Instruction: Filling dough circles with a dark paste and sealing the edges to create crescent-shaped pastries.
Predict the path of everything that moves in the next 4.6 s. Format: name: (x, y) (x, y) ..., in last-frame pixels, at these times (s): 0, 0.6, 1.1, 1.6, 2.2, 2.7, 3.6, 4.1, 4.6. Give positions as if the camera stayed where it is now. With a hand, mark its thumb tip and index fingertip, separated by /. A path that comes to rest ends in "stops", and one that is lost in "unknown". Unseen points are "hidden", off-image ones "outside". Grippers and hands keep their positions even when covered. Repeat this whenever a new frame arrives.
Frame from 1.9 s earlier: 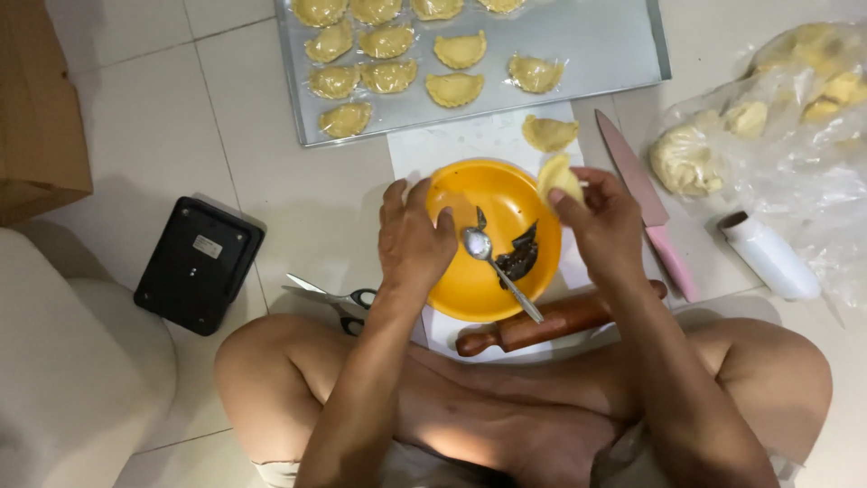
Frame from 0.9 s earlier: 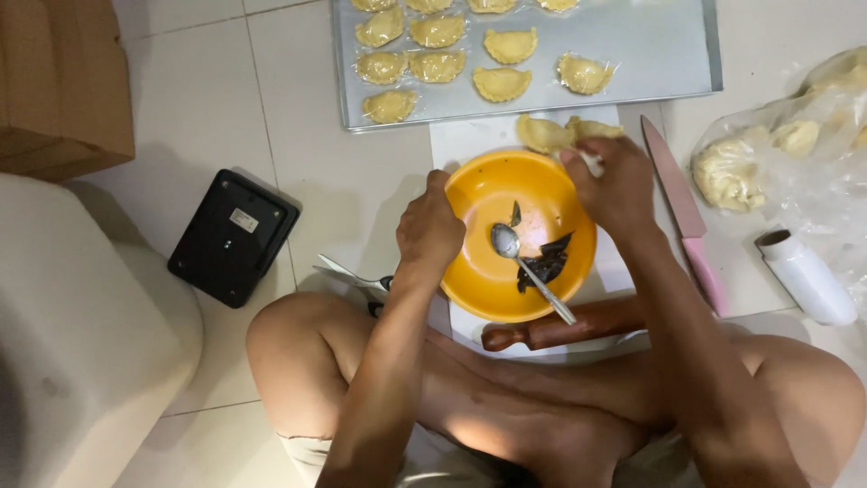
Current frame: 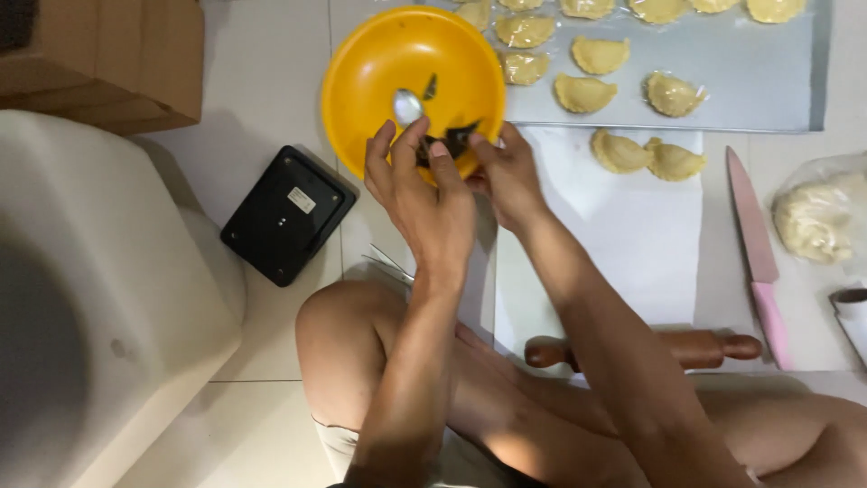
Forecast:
orange plastic bowl: (413, 98) (305, 69) stops
crescent-shaped pastry: (619, 153) (619, 153) (619, 153) (619, 153) (619, 153) (619, 153) (732, 33) (700, 222) (700, 222)
crescent-shaped pastry: (675, 161) (675, 161) (656, 153) (647, 152) (732, 85) (699, 141) stops
left hand: (439, 150)/(428, 124) (443, 143)/(439, 121) (579, 175)/(591, 156) (556, 139)/(569, 127) (557, 124)/(560, 102) (557, 118)/(563, 103) (561, 124)/(573, 107) (560, 128)/(571, 110) (541, 146)/(559, 134)
right hand: (477, 135)/(478, 124) (419, 127)/(406, 124) (664, 168)/(677, 137) (664, 165)/(681, 145) (761, 91)/(786, 66) (654, 131)/(663, 116) (706, 60)/(729, 43) (722, 31)/(737, 24) (843, 103)/(828, 91)

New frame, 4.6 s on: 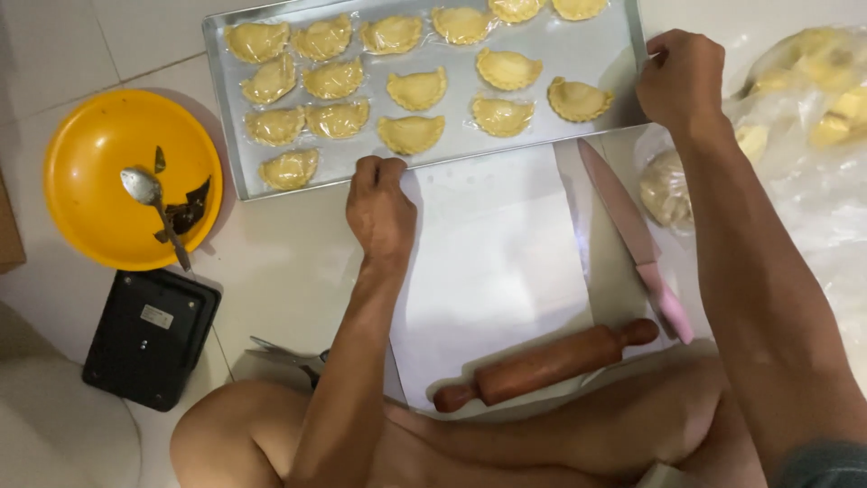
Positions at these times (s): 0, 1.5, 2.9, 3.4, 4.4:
metal baking tray: (428, 79) (457, 315) stops
wooden rolling pin: (547, 366) (571, 339) (503, 422) stops
roll of plastic wrap: hidden (786, 247) (518, 369) stops
left hand: (389, 183)/(401, 168) (527, 380)/(523, 340) (491, 346)/(496, 345) (494, 351)/(485, 362) (492, 361)/(497, 356)
right hand: (666, 63)/(651, 54) (786, 293)/(807, 258) (519, 362)/(531, 357) (523, 353)/(526, 352) (516, 377)/(531, 348)

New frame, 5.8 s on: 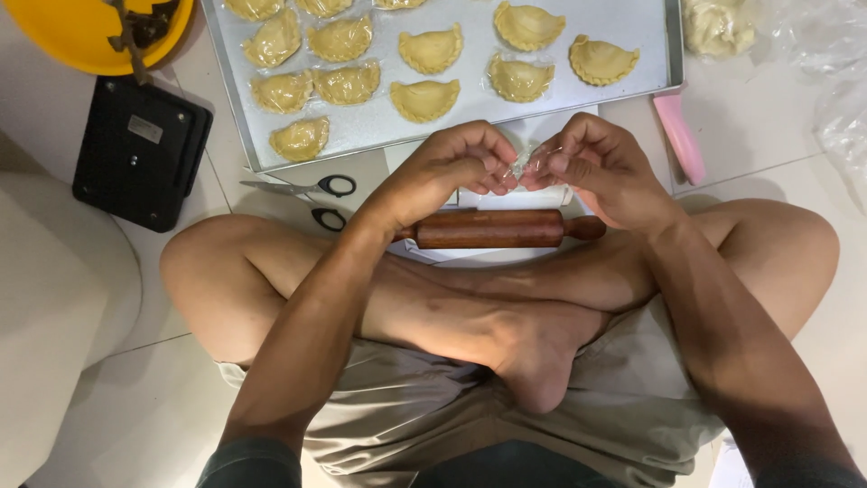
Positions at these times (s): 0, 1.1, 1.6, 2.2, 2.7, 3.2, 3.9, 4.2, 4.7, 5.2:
left hand: (486, 168)/(509, 161) (503, 179)/(510, 166) (506, 181)/(507, 162) (505, 166)/(506, 156) (509, 173)/(511, 155) (517, 186)/(525, 181) (515, 190)/(506, 203) (502, 182)/(498, 197) (512, 197)/(529, 196) (520, 205)/(530, 212)
right hand: (555, 162)/(566, 162) (544, 182)/(574, 154) (561, 167)/(590, 141) (565, 161)/(593, 134) (544, 188)/(571, 148) (542, 182)/(552, 203) (542, 186)/(550, 209) (536, 189)/(548, 206) (531, 193)/(544, 207) (532, 199)/(543, 208)

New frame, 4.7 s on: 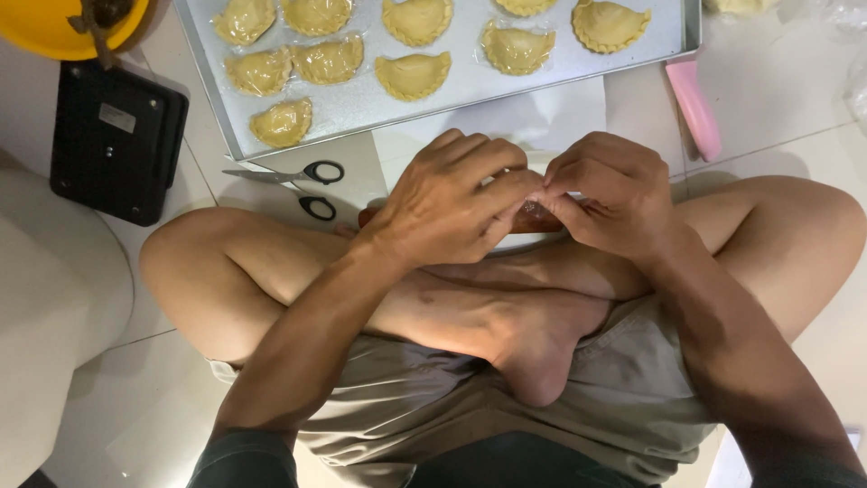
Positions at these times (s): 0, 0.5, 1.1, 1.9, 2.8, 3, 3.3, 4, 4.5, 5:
crescent-shaped pastry: (610, 26) (610, 26) (610, 26) (610, 26) (610, 26) (610, 26) (610, 26) (629, 1) (509, 125) (509, 116)
left hand: (512, 185)/(531, 184) (521, 195)/(532, 202) (513, 182)/(522, 190) (522, 173)/(538, 161) (533, 197)/(546, 142) (531, 156)/(559, 156) (506, 114)/(547, 108) (466, 70)/(525, 59) (468, 73)/(525, 79) (496, 115)/(526, 79)
right hand: (535, 179)/(549, 194) (535, 186)/(547, 196) (537, 190)/(558, 195) (539, 182)/(552, 174) (547, 154)/(558, 140) (558, 118)/(576, 110) outside (622, 34)/outside (528, 146)/(503, 113) (550, 88)/(545, 36)

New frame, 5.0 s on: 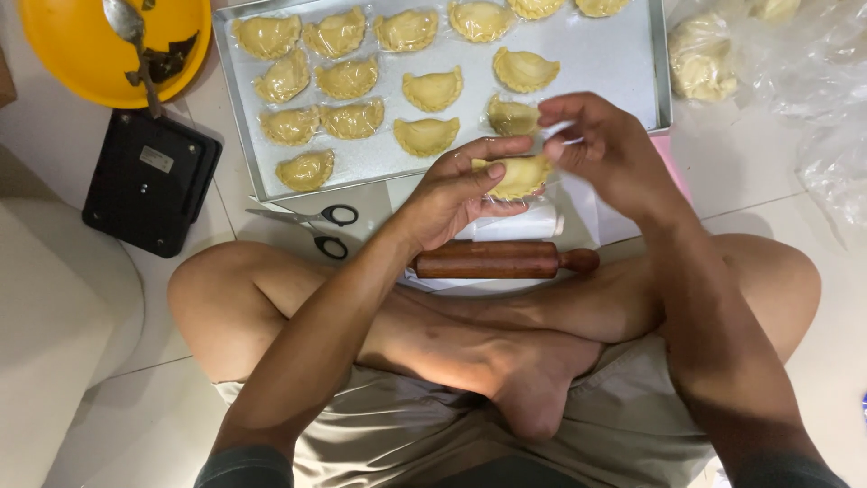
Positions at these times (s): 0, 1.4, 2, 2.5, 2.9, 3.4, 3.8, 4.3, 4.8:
crescent-shaped pastry: (513, 176) (510, 176) (516, 176) (519, 172) (516, 171) (530, 177) (522, 172) (520, 179) (523, 159)
black-handled scissors: (309, 221) (309, 221) (309, 221) (309, 221) (309, 221) (309, 221) (301, 220) (316, 233) (567, 152)
left hand: (501, 175)/(525, 146) (517, 182)/(521, 142) (504, 171)/(507, 112) (507, 192)/(504, 116) (528, 208)/(533, 148) (540, 212)/(542, 160) (530, 206)/(531, 153) (527, 208)/(532, 156) (534, 184)/(540, 144)
right hand: (547, 155)/(541, 113) (535, 169)/(537, 145) (533, 194)/(524, 163) (520, 197)/(519, 152) (510, 196)/(511, 146) (350, 215)/(345, 221) (326, 220)/(337, 224) (327, 203)/(342, 211) (551, 197)/(603, 145)

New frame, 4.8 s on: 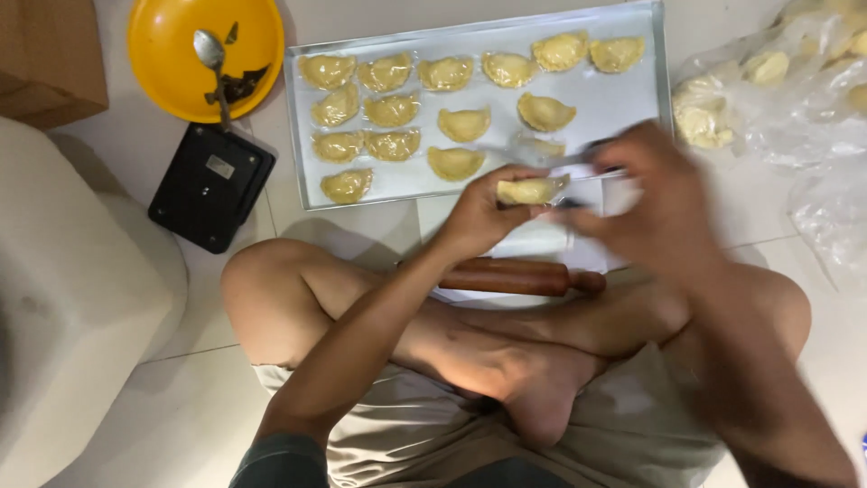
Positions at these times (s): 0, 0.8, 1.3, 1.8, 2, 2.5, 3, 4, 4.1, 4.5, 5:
crescent-shaped pastry: (530, 190) (531, 183) (532, 186) (532, 185) (532, 182) (515, 168) (529, 185) (525, 217) (538, 220) (550, 226) (611, 96)
black-handled scissors: (566, 176) (599, 185) (575, 197) (558, 207) (547, 214) (527, 270) (521, 251) stops
left hand: (539, 213)/(544, 179) (531, 204)/(548, 168) (529, 207)/(546, 171) (533, 206)/(547, 169) (541, 205)/(547, 163) (511, 180)/(524, 141) (500, 194)/(543, 155) (539, 227)/(561, 202) (541, 237)/(554, 197) (539, 222)/(530, 171) (493, 212)/(507, 209)
right hand: (553, 216)/(596, 173) (631, 216)/(630, 164) (626, 208)/(616, 187) (594, 225)/(603, 200) (572, 227)/(587, 208) (549, 281)/(554, 266) (542, 238)/(548, 209) (531, 248)/(532, 224) (536, 239)/(530, 209) (535, 252)/(542, 218) (605, 113)/(615, 88)

